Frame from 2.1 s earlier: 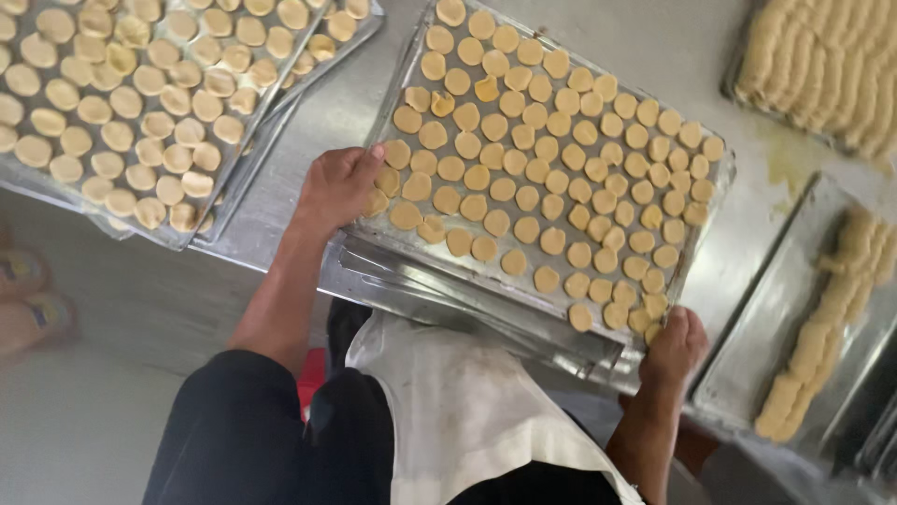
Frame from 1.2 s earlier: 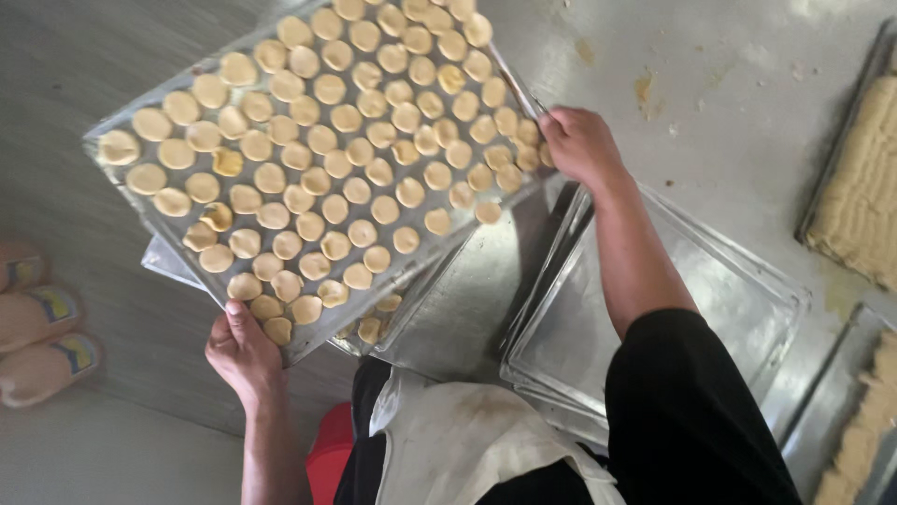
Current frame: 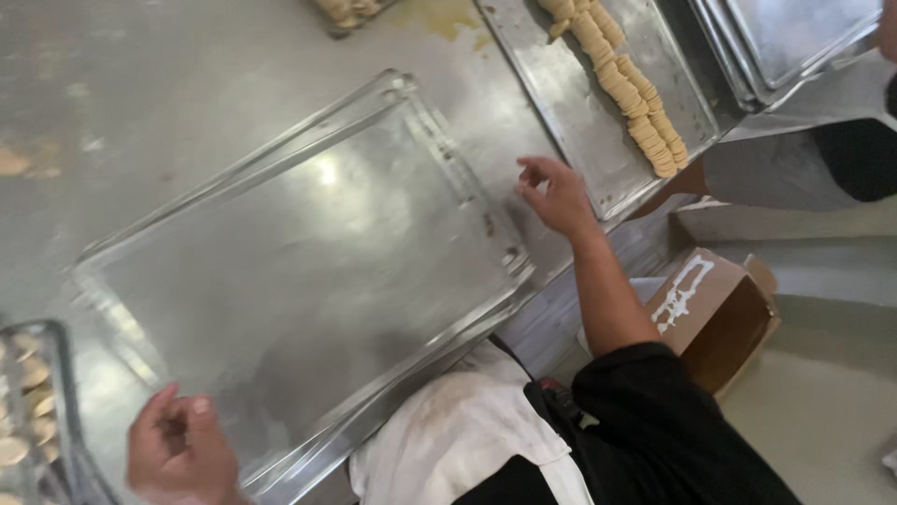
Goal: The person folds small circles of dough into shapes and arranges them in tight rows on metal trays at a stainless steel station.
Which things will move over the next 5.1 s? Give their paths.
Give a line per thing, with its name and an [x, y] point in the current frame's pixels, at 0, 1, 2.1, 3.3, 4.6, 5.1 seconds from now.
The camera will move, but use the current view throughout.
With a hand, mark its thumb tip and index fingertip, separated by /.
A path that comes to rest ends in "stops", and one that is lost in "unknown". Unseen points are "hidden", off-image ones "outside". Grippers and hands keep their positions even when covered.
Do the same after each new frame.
small stack of dough circles: hidden outside [292, 258] [235, 309] hidden hidden
left hand: [201, 400]/[180, 393] [293, 343]/[273, 335] [289, 280]/[287, 276] [217, 315]/[225, 302] [227, 328]/[226, 321] [305, 331]/[303, 319]
right hand: [519, 187]/[520, 163] [554, 28]/outside [314, 247]/[299, 238] [227, 269]/[204, 265] [402, 168]/[397, 154] [558, 21]/[564, 1]

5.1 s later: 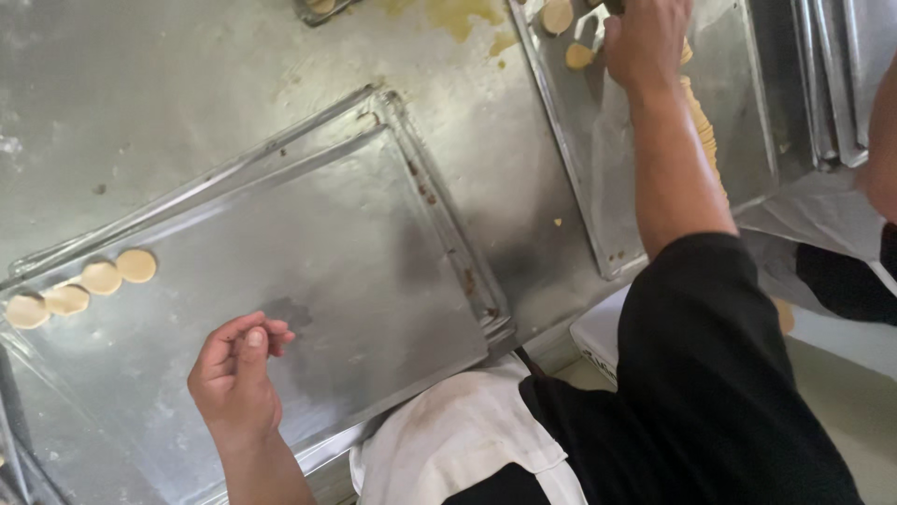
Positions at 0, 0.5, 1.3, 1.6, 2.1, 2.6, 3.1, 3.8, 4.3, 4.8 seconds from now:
thick stack of dough circles: hidden hidden [299, 290] [283, 304] [287, 311] [271, 311] [283, 308] [300, 289] [315, 264] [306, 263]
dough circle: hidden hidden hidden hidden hidden [234, 263] [138, 305] stops
dough circle: hidden hidden hidden hidden hidden hidden hidden [219, 287] [172, 281] [172, 281]
dough circle: hidden hidden hidden hidden hidden hidden hidden hidden [248, 253] [203, 266]
left hand: [255, 332]/[257, 318] [284, 323]/[276, 307] [302, 301]/[291, 274] [274, 300]/[281, 280] [286, 299]/[298, 285] [279, 314]/[280, 291] [290, 308]/[296, 286] [285, 286]/[307, 278] [305, 260]/[316, 230] [290, 260]/[300, 225]

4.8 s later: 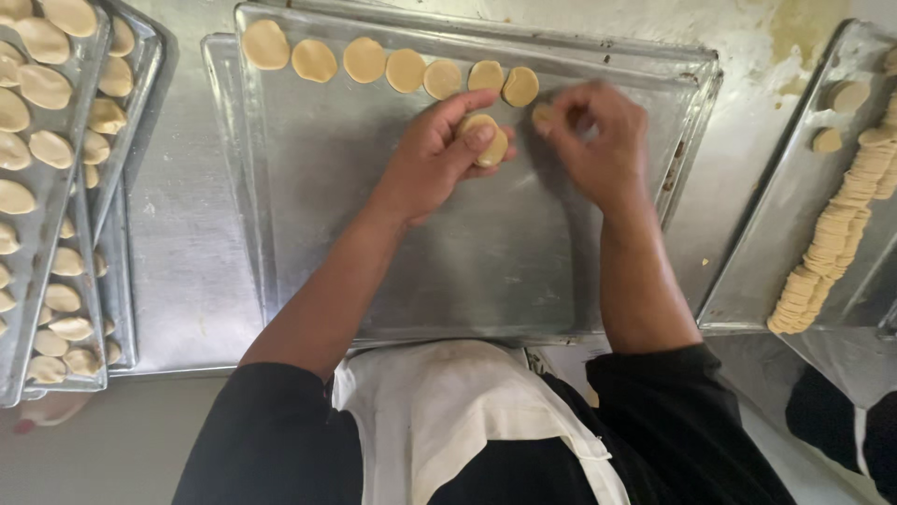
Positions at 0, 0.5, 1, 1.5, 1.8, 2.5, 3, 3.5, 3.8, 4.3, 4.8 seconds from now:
thick stack of dough circles: [484, 140] [521, 149] [508, 145] [547, 150] [544, 144] [553, 97] [588, 144] [606, 157] [628, 160] [607, 170] [528, 137]
dough circle: [544, 119] [572, 75] stops
dough circle: hidden hidden [586, 140] [613, 72] stops
dough circle: hidden hidden hidden hidden [614, 102] [615, 87] [615, 75] stops
dough circle: hidden hidden hidden hidden hidden [630, 93] [645, 80] stops
left hand: [486, 127]/[493, 97] [512, 141]/[536, 121] [499, 132]/[515, 114] [535, 131]/[553, 116] [543, 130]/[554, 112] [553, 104]/[562, 82] [578, 136]/[596, 123] [585, 130]/[589, 137] [613, 164]/[618, 151] [598, 153]/[598, 168] [516, 124]/[520, 135]
right hand: [534, 117]/[553, 102] [532, 161]/[542, 142] [557, 144]/[568, 123] [565, 168]/[576, 148] [594, 133]/[608, 106] [614, 108]/[622, 94] [597, 154]/[613, 129] [619, 163]/[639, 164] [630, 157]/[647, 149] [624, 167]/[638, 172] [649, 79]/[661, 59]

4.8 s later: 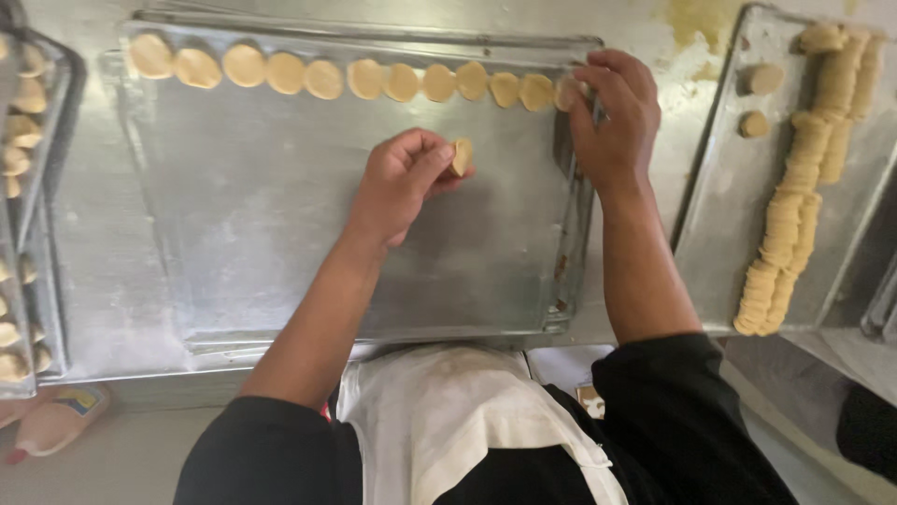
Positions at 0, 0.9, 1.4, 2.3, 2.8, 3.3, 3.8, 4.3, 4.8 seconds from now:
stack of dough circles: hidden hidden hidden [634, 104] [418, 174] [375, 185] [332, 179] [343, 180] [393, 181]
dough circle: hidden [236, 119] [184, 115] stops
dough circle: hidden [260, 119] [219, 110] stops
dough circle: hidden hidden hidden hidden hidden hidden [332, 130] [259, 108] [259, 108]
left hand: [446, 146]/[453, 157] [276, 101]/[268, 89] [246, 109]/[249, 96] [445, 184]/[446, 165] [415, 182]/[423, 165] [358, 175]/[365, 172] [303, 169]/[315, 164] [355, 184]/[359, 168] [377, 166]/[393, 170]
right hand: [568, 95]/[573, 77] [324, 114]/[315, 100] [555, 121]/[567, 103] [635, 114]/[645, 90] [440, 173]/[440, 158] [393, 184]/[389, 179] [398, 128]/[397, 119] [374, 169]/[374, 157] [404, 178]/[410, 179]

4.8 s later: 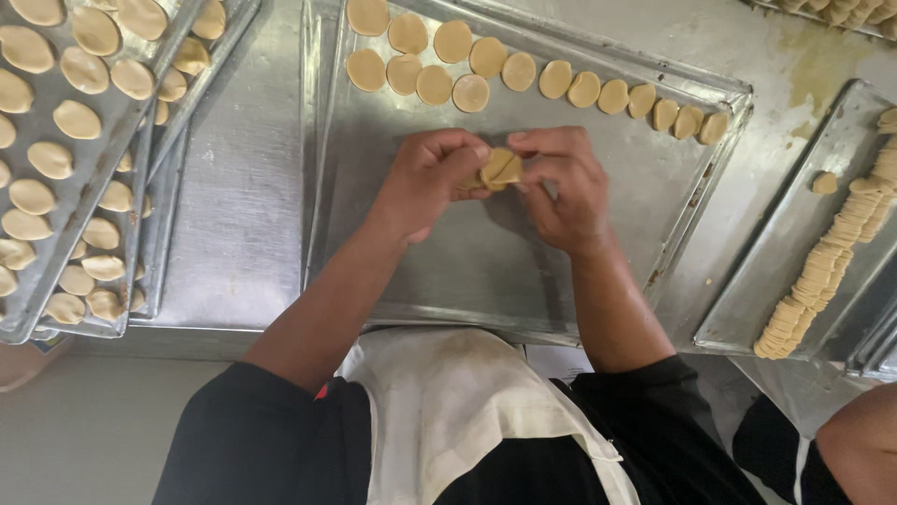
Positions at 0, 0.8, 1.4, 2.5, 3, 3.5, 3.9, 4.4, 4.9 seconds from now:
stack of dough circles: [498, 168] [449, 133] [484, 151] hidden hidden hidden hidden hidden hidden
short stack of dough circles: hidden hidden hidden hidden hidden hidden [555, 149] [516, 172] [512, 174]
yellow dough circle: hidden [511, 178] [520, 101] stops
dough circle: hidden hidden hidden [569, 137] [533, 98] stops
left hand: [480, 148]/[492, 156] [441, 120]/[454, 127] [478, 133]/[488, 142] [487, 152]/[490, 121] [465, 147]/[463, 127] [486, 158]/[483, 134] [550, 151]/[555, 123] [512, 165]/[515, 153] [504, 161]/[515, 156]
right hand: [514, 168]/[528, 172] [523, 164]/[528, 155] [519, 143]/[517, 120] [548, 144]/[562, 125] [776, 125]/[825, 99] unknown

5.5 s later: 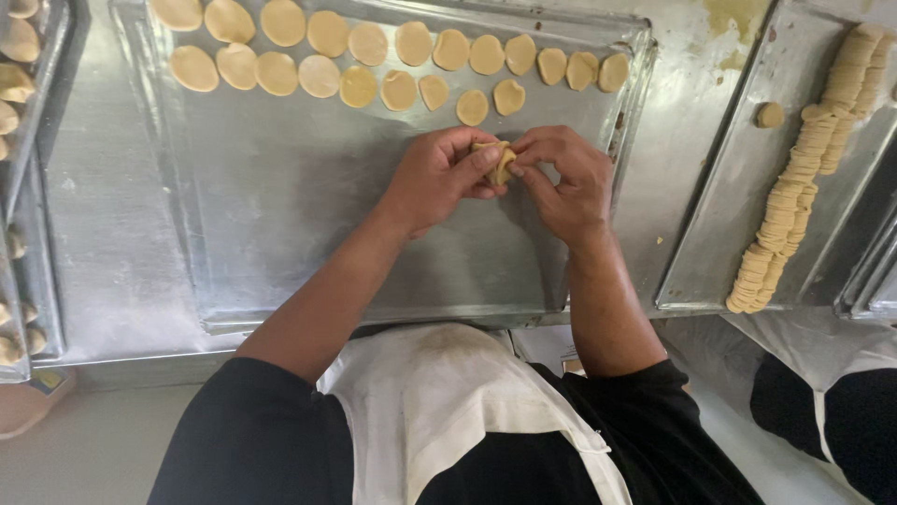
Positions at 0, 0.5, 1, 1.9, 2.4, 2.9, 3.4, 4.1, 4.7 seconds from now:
short stack of dough circles: [498, 161] [495, 145] [502, 166] [507, 180] [489, 160] [426, 150] [245, 122] hidden hidden
dough circle: hidden hidden hidden hidden [531, 118] [556, 96] stops
dough circle: hidden hidden hidden hidden hidden [565, 107] [601, 99] stops
dough circle: hidden hidden hidden hidden [462, 200] [462, 180] [425, 166] [335, 133] [225, 92]
left hand: [492, 149]/[505, 152] [484, 140]/[496, 133] [495, 150]/[504, 157] [508, 166]/[503, 179] [486, 136]/[491, 152] [432, 156]/[441, 124] [255, 127]/[234, 102] [237, 99]/[215, 84] [349, 149]/[343, 136]
right hand: [513, 167]/[525, 157] [518, 155]/[526, 135] [530, 164]/[534, 163] [521, 172]/[531, 175] [536, 144]/[543, 117] [556, 127]/[562, 112] [442, 168]/[446, 157] [369, 112]/[368, 98] [756, 125]/[796, 115]

